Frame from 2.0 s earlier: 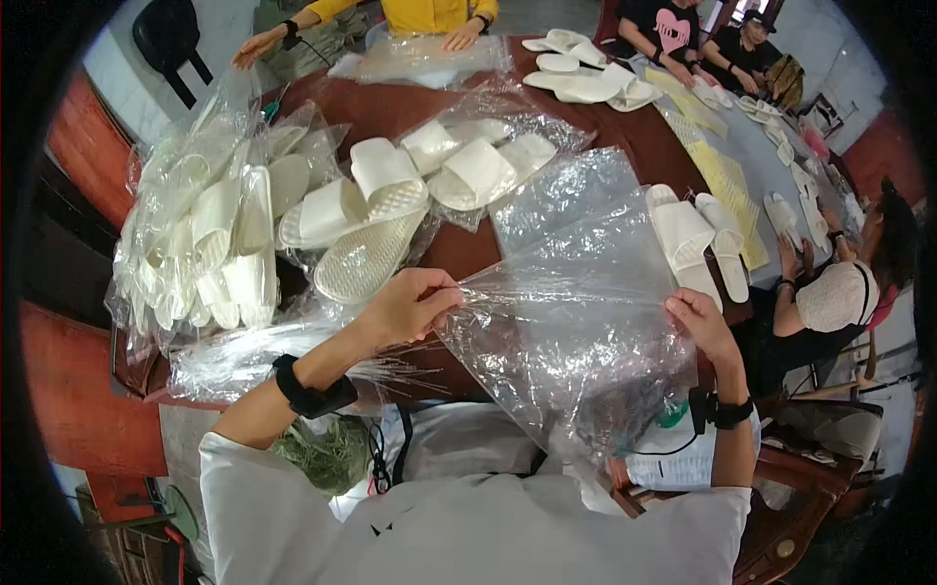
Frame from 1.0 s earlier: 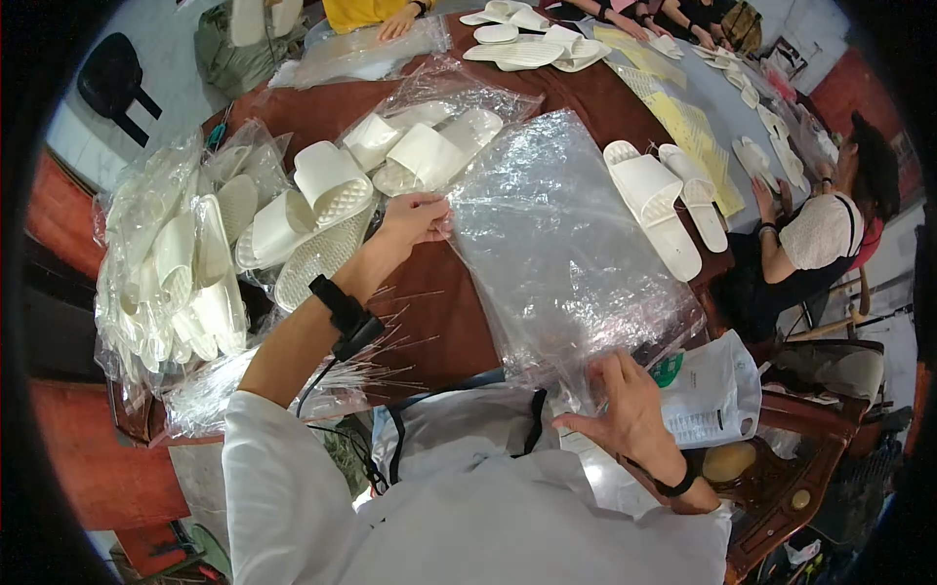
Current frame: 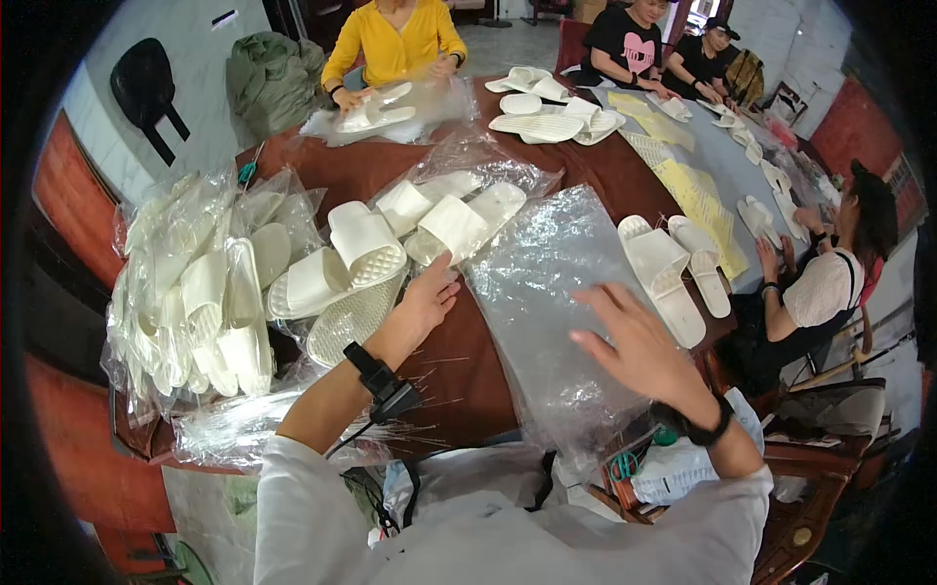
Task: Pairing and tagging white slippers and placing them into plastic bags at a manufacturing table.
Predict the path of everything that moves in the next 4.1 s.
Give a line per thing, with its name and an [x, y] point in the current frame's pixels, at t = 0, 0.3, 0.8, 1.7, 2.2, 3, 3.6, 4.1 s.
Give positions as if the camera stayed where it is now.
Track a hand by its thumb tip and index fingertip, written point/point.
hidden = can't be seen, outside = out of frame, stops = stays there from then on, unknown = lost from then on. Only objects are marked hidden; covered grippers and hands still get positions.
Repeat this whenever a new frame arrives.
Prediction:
pair of white slippers: [340, 263] [340, 263] [340, 263] [346, 255] [319, 285] [453, 384] [441, 375] [444, 375]
left hand: [448, 251]/[449, 266] [433, 238]/[436, 241] [450, 260]/[453, 263] [334, 281]/[293, 257] [284, 320]/[230, 237] [447, 348]/[422, 299] [397, 368]/[383, 334] [400, 379]/[385, 368]
right hand: [582, 337]/[588, 301] [523, 298]/[527, 257] [517, 267]/[528, 231] [540, 398]/[532, 377] [514, 396]/[511, 354] [451, 444]/[464, 441] [469, 404]/[479, 397] [455, 382]/[462, 372]

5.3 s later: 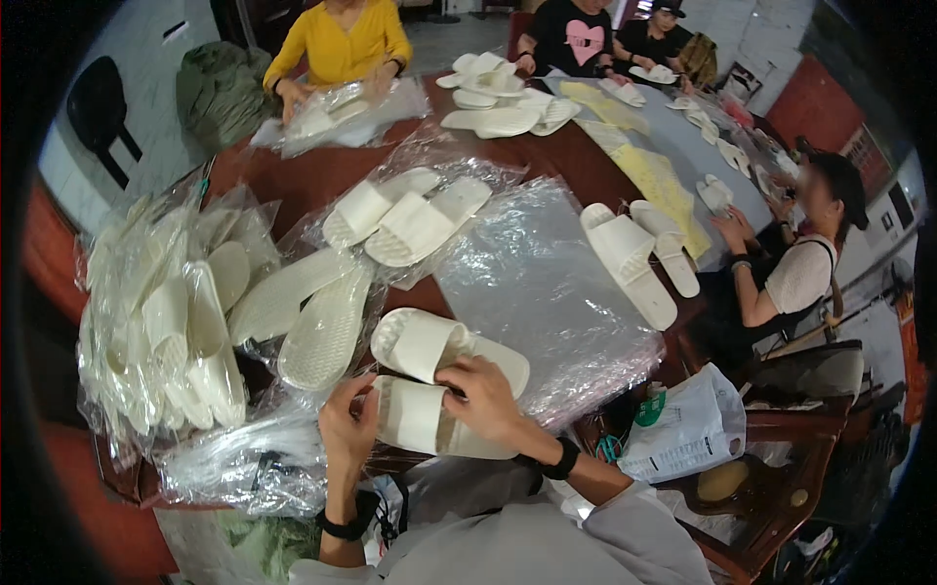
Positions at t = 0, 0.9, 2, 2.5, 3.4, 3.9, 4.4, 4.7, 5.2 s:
pair of white slippers: [436, 377] [639, 240] [612, 204] stops
pair of white slippers: [403, 219] [403, 219] [403, 219] [399, 219] [354, 279] stops
clear plastic bag: [425, 197] [425, 197] [419, 196] [412, 200] [141, 312] [286, 388] [459, 374] [467, 374] [485, 362]
left hand: [371, 392]/[370, 376] [523, 423]/[523, 386] [374, 263]/[365, 272] [367, 245]/[370, 251] [52, 303]/[53, 273] [111, 347]/[118, 311] [334, 329]/[341, 326] [345, 319]/[352, 312] [370, 313]/[376, 306]
right hand: [446, 395]/[441, 376] [665, 226]/[664, 214] [606, 230]/[617, 209] [558, 328]/[557, 312] [531, 370]/[528, 358] [534, 384]/[528, 344] [617, 381]/[599, 334] [607, 363]/[596, 336] [618, 345]/[611, 343]

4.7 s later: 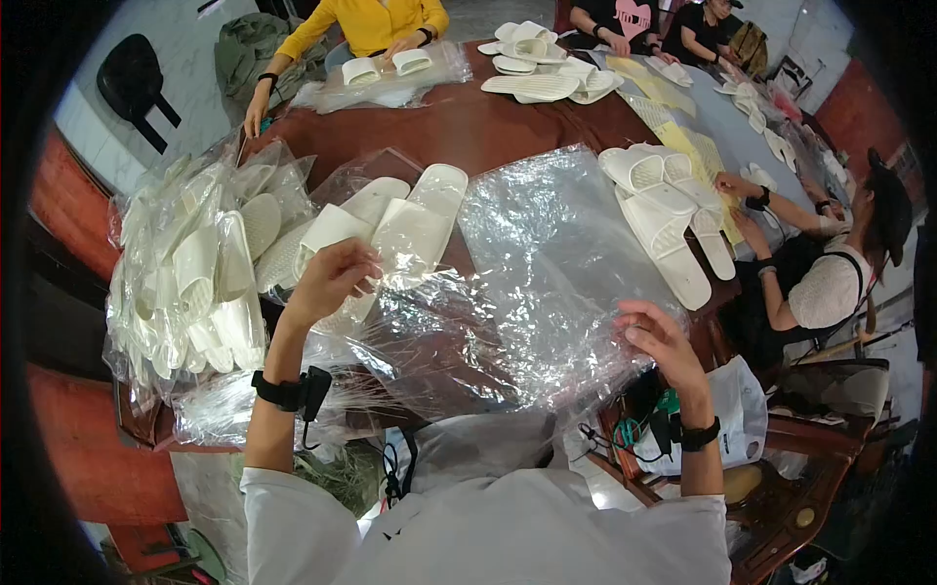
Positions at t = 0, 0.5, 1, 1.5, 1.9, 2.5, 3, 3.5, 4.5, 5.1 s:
stack of clear plastic bags: [564, 263] [564, 263] [564, 263] [564, 263] [564, 263] [564, 263] [564, 263] [571, 269] [556, 276] [555, 310]
clear plastic bag: [490, 336] [510, 325] [546, 313] [566, 307] [547, 294] [548, 300] [574, 277] [565, 273] [551, 282] [551, 315]
left hand: [369, 269]/[377, 262] [394, 264]/[401, 258] [419, 282]/[418, 284] [421, 267]/[425, 267] [419, 264]/[419, 262] [415, 252]/[409, 251] [514, 313]/[463, 252] [524, 329]/[493, 269] [489, 293]/[481, 271] [489, 324]/[472, 289]
right hand: [631, 338]/[623, 308] [644, 320]/[638, 318] [675, 308]/[671, 317] [693, 290]/[692, 289] [572, 418]/[598, 393] [586, 437]/[594, 439] [551, 394]/[565, 398] [661, 312]/[682, 300] [642, 319]/[668, 305] [633, 356]/[625, 359]

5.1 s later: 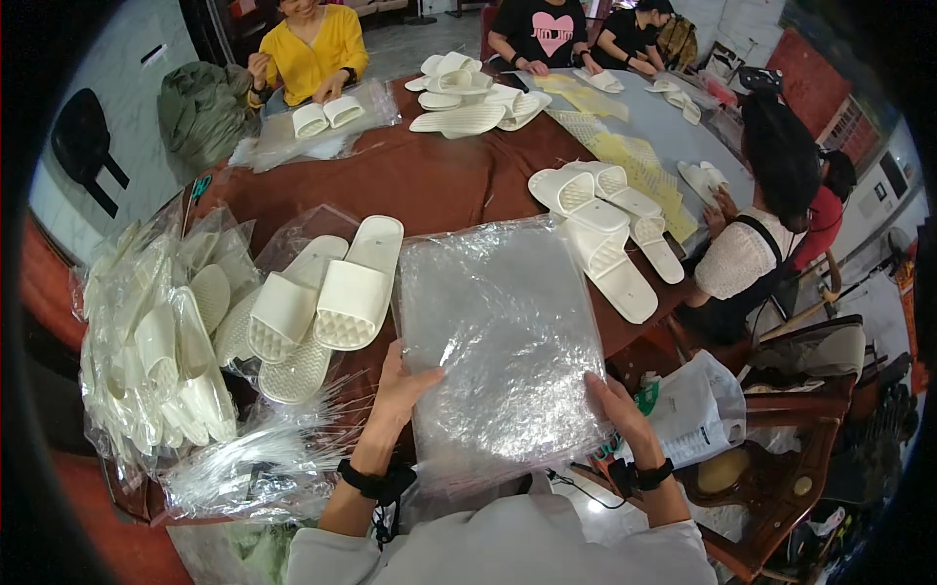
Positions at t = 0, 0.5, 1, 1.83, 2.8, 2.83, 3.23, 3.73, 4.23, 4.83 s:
stack of clear plastic bags: [501, 351] [530, 338] [629, 188] [668, 193] [687, 203] [691, 202] [702, 179] [686, 202] [686, 202] hidden
pair of white slippers: [322, 297] [322, 297] [322, 297] [326, 300] [431, 308] [440, 312] [446, 328] [444, 330] [440, 335] [455, 373]
clear plastic bag: [501, 351] [529, 335] [627, 187] [668, 193] [688, 202] [693, 201] [705, 178] hidden hidden hidden
left hand: [442, 370]/[420, 337] [444, 365]/[428, 339] [372, 327]/[361, 296] [312, 324]/[268, 286] [388, 326]/[399, 300] [400, 332]/[416, 308] [398, 350]/[402, 306] [390, 362]/[384, 347] [395, 356]/[394, 348] [412, 359]/[401, 342]
right hand: [590, 376]/[583, 378] [638, 346]/[637, 334] [693, 235]/[691, 225] [704, 250]/[713, 233] [717, 249]/[715, 242] [723, 252]/[721, 243] [719, 248]/[714, 241] [572, 301]/[566, 292] [470, 336]/[465, 322] [477, 384]/[481, 371]

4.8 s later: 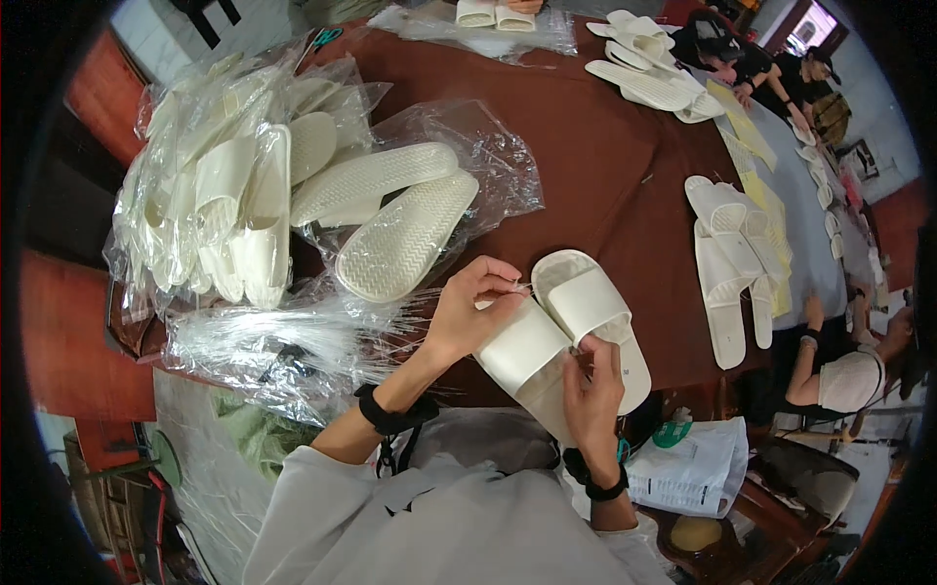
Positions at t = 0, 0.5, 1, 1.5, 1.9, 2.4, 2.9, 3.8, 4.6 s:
pair of white slippers: [564, 339] [574, 349] [559, 344] [555, 341] [567, 334] [577, 343] [578, 345] [590, 343] [586, 338]
left hand: [520, 302]/[516, 280] [541, 338]/[539, 320] [483, 296]/[484, 280] [489, 312]/[493, 284] [532, 300]/[519, 286] [532, 291]/[523, 288] [532, 289]/[522, 287] [570, 379]/[585, 374] [572, 380]/[584, 376]
right hand: [570, 356]/[582, 345] [553, 348]/[565, 339] [564, 344]/[568, 338] [578, 363]/[584, 352] [551, 389]/[559, 366] [596, 387]/[605, 378] [585, 387]/[597, 383] [596, 395]/[603, 388] [599, 388]/[606, 383]

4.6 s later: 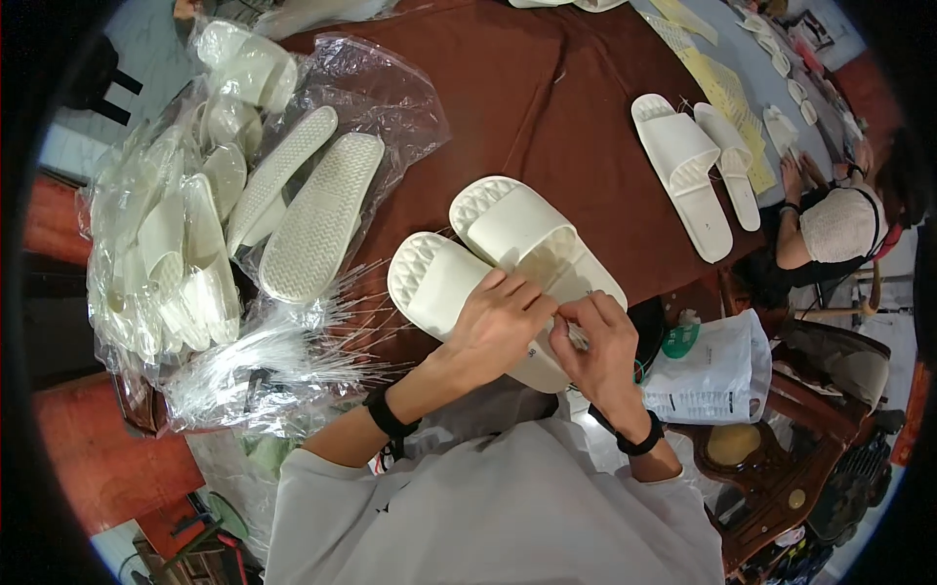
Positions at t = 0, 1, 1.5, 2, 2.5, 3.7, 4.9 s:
pair of white slippers: [505, 275] [505, 275] [511, 282] [645, 134] [674, 94] [666, 94] [666, 94]
clear plastic bag: [348, 146] [348, 146] [348, 146] [348, 146] [348, 146] [334, 143] [326, 159]
pair of white slippers: [305, 200] [305, 200] [305, 200] [305, 200] [305, 200] [312, 179] [153, 362]
left hand: [531, 320]/[542, 312] [519, 314]/[534, 307] [481, 310]/[502, 287] [458, 324]/[470, 303] [483, 372]/[494, 348] [269, 264]/[243, 227] unknown
right hand: [565, 322]/[569, 315] [553, 323]/[559, 317] [500, 286]/[520, 270] [677, 119]/[693, 131] [694, 84]/[702, 91] [305, 263]/[301, 258] unknown

